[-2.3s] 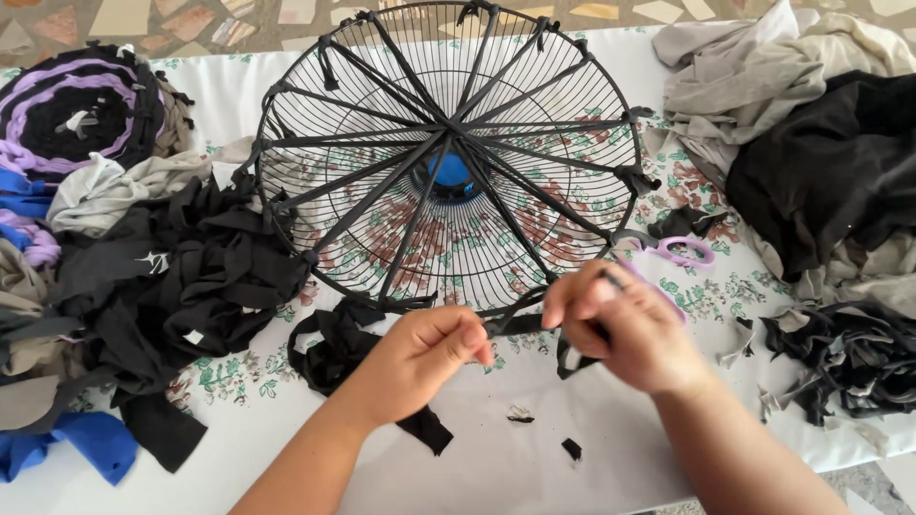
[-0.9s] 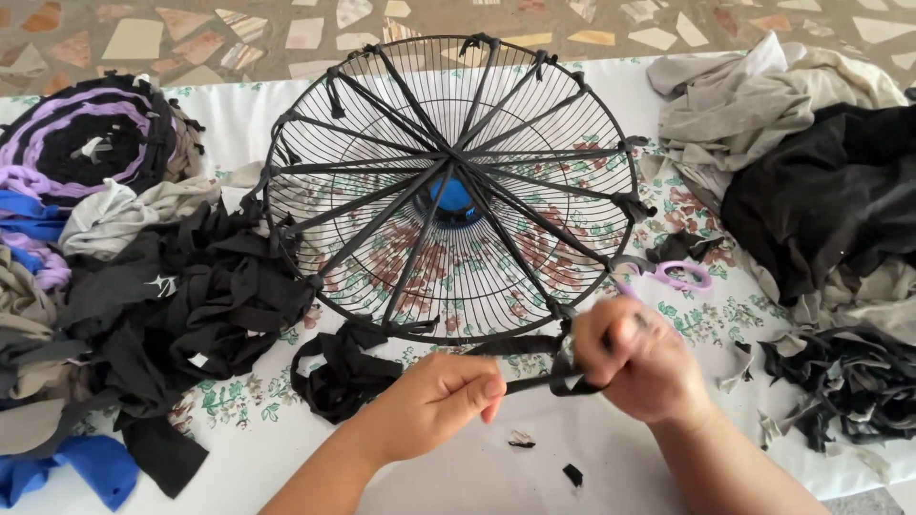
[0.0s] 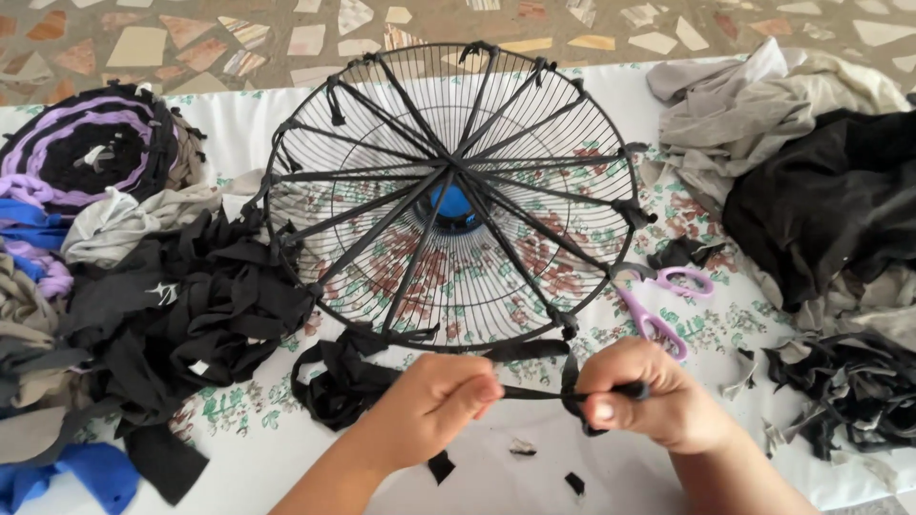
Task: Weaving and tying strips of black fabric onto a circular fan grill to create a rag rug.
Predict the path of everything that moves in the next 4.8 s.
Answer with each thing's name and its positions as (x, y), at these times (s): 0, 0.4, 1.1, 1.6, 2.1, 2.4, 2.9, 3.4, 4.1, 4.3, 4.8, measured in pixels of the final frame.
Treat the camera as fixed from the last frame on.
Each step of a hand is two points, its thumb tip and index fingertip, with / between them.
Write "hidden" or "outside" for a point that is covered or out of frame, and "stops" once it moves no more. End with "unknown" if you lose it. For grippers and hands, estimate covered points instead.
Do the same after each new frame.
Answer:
long black fabric strip: (538, 393) (593, 316) (550, 324) (528, 379) (569, 351) (563, 371) (534, 354) (532, 376) (534, 282) (533, 321) (500, 344)
left hand: (500, 383)/(475, 409) (502, 378)/(494, 333) (421, 341)/(416, 325) (499, 380)/(508, 355) (501, 386)/(487, 409) (481, 430)/(438, 426) (493, 375)/(494, 354) (539, 406)/(522, 323) (374, 315)/(381, 320) (387, 314)/(409, 306) (473, 373)/(496, 365)
right hand: (590, 408)/(597, 411) (606, 337)/(600, 338) (768, 236)/(750, 287) (506, 409)/(500, 314) (682, 260)/(670, 301) (639, 274)/(596, 277) (574, 346)/(557, 275) (598, 364)/(593, 338) (695, 259)/(712, 255) (668, 290)/(675, 284) (527, 380)/(518, 301)

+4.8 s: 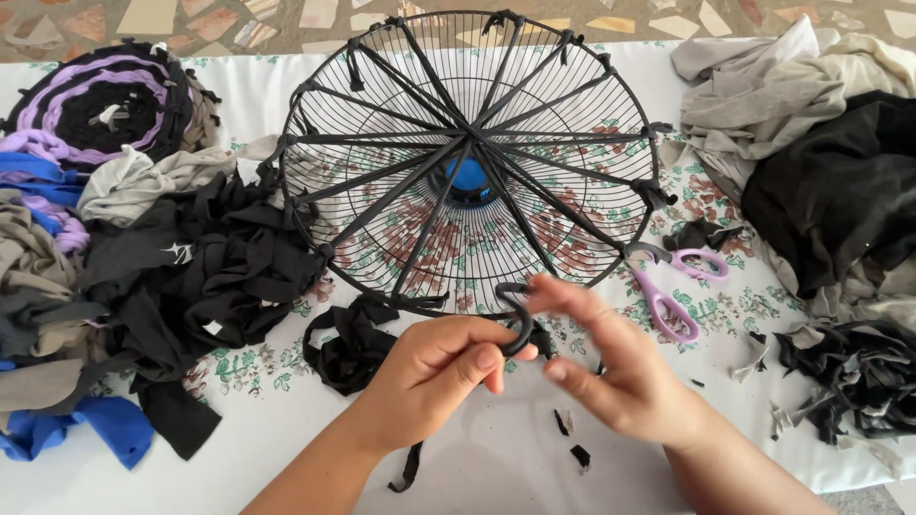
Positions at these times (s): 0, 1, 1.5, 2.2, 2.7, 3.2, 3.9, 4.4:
long black fabric strip: (521, 326) (557, 342) (545, 343) (555, 374) (483, 330) (561, 261) (606, 281) (569, 327)
left hand: (493, 354)/(515, 348) (513, 349)/(509, 312) (487, 362)/(470, 372) (546, 397)/(548, 358) (353, 280)/(343, 266) (465, 320)/(471, 315) (546, 366)/(541, 355) (525, 363)/(538, 333)
right hand: (546, 364)/(541, 284) (594, 338)/(534, 340) (598, 333)/(585, 341) (559, 384)/(558, 374) (592, 410)/(557, 398) (669, 228)/(675, 205) (558, 354)/(534, 332) (583, 319)/(569, 313)

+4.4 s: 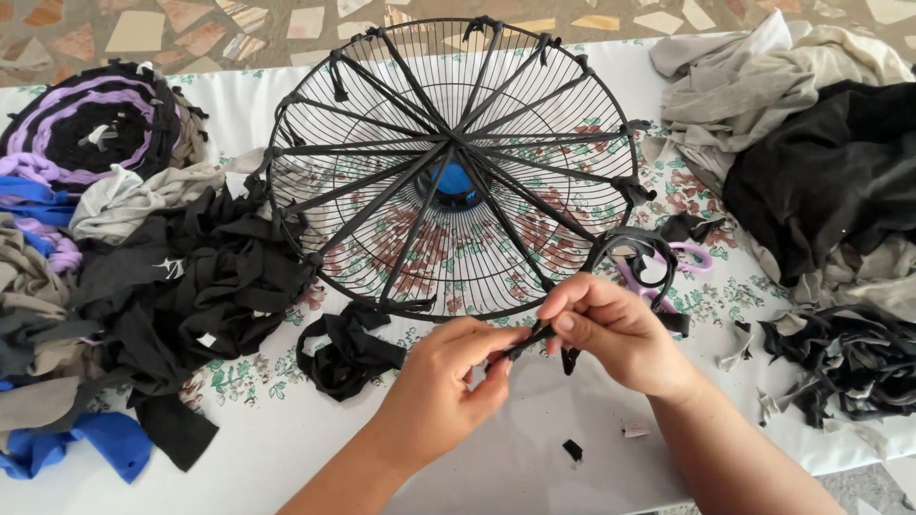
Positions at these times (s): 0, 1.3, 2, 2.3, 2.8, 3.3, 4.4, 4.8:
long black fabric strip: (551, 326) (541, 364) (594, 281) (585, 287) (588, 283) (598, 274) (596, 251) (603, 258)
left hand: (508, 364)/(520, 333) (524, 372)/(532, 358) (467, 327)/(468, 334) (463, 327)/(465, 333) (461, 323)/(458, 334) (472, 325)/(469, 338) (493, 331)/(492, 324) (486, 331)/(489, 327)
right hand: (565, 317)/(552, 312) (554, 336)/(512, 305) (599, 270)/(591, 256) (581, 276)/(575, 263) (581, 274)/(575, 262) (595, 263)/(593, 249) (514, 314)/(493, 304) (512, 321)/(480, 306)

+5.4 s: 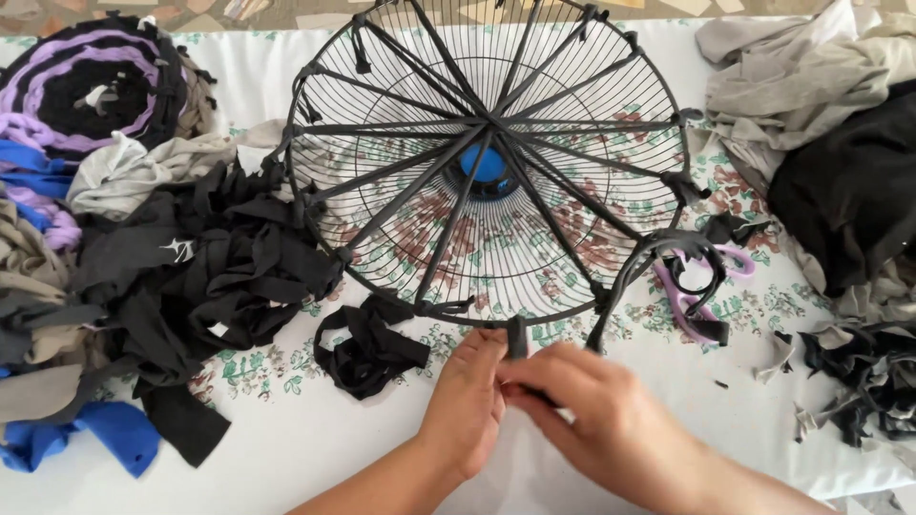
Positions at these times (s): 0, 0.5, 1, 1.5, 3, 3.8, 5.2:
round black wire fan grill: (488, 150) (499, 155) (499, 155) (498, 162) (504, 174) (498, 175) (505, 169)
long black fabric strip: (601, 322) (522, 390) (527, 412) (523, 360) (515, 360) (526, 353) (516, 262)
left hand: (503, 334)/(507, 340) (484, 334)/(492, 339) (497, 342)/(503, 346) (533, 367)/(540, 374) (528, 367)/(495, 376) (532, 369)/(524, 349) (372, 307)/(406, 307)
right hand: (530, 398)/(512, 364) (537, 403)/(537, 379) (527, 347)/(498, 340) (545, 336)/(526, 349) (540, 363)/(535, 359) (552, 352)/(555, 333) (596, 310)/(593, 290)

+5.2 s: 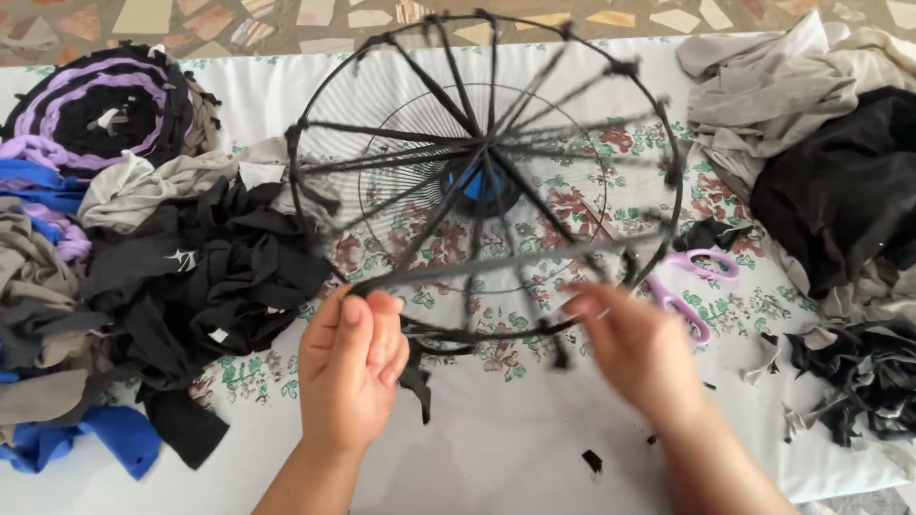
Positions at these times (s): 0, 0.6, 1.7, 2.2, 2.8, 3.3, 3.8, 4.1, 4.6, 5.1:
round black wire fan grill: (482, 175) (477, 169) (452, 208) (450, 214) (458, 213) (460, 200) (456, 207) (453, 199) (446, 206) (462, 204)
long black fabric strip: (494, 263) (479, 208) (478, 237) (472, 240) (444, 203) (416, 191) (431, 203) (460, 202) (450, 215) (469, 235)
left hand: (356, 314)/(389, 313) (334, 301)/(352, 308) (491, 361)/(475, 358) (491, 363)/(475, 351) (459, 344)/(458, 323) (420, 327)/(424, 311) (437, 329)/(445, 314) (470, 342)/(477, 332) (453, 344)/(467, 345) (466, 310)/(483, 312)
right hand: (577, 308)/(574, 288) (570, 324)/(542, 299) (627, 323)/(585, 299) (543, 346)/(534, 329) (482, 226)/(488, 245) (448, 150)/(472, 166) (481, 253)/(471, 230) (476, 239)/(473, 220) (497, 386)/(492, 384) (492, 431)/(474, 419)

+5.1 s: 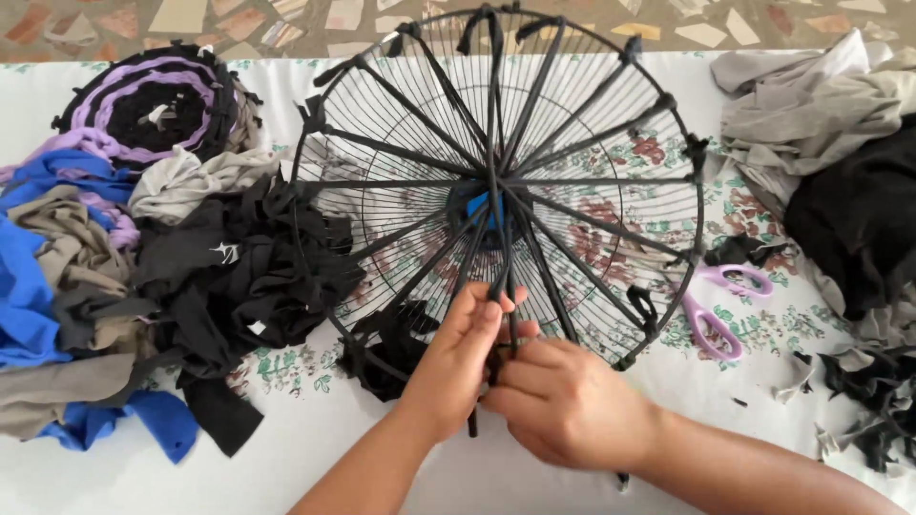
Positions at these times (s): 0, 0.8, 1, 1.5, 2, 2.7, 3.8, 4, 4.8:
round black wire fan grill: (497, 197) (492, 195) (477, 196) (482, 193) (483, 198) (490, 193) (482, 185) (493, 185) (499, 186)
long black fabric strip: (501, 229) (535, 261) (530, 261) (504, 251) (523, 249) (527, 239) (517, 237) (521, 244) (526, 243)
left hand: (494, 303)/(510, 306) (538, 405)/(528, 412) (533, 378)/(518, 388) (531, 325)/(531, 312) (547, 367)/(532, 313) (533, 323)/(537, 292) (549, 391)/(592, 352) (538, 375)/(559, 354) (534, 386)/(553, 363)
right hand: (515, 424)/(499, 411) (550, 353)/(536, 348) (548, 355)/(546, 372) (506, 425)/(530, 418) (558, 425)/(565, 417) (558, 415)/(560, 413) (573, 415)/(558, 407) (641, 338)/(632, 345) (571, 342)/(565, 325)

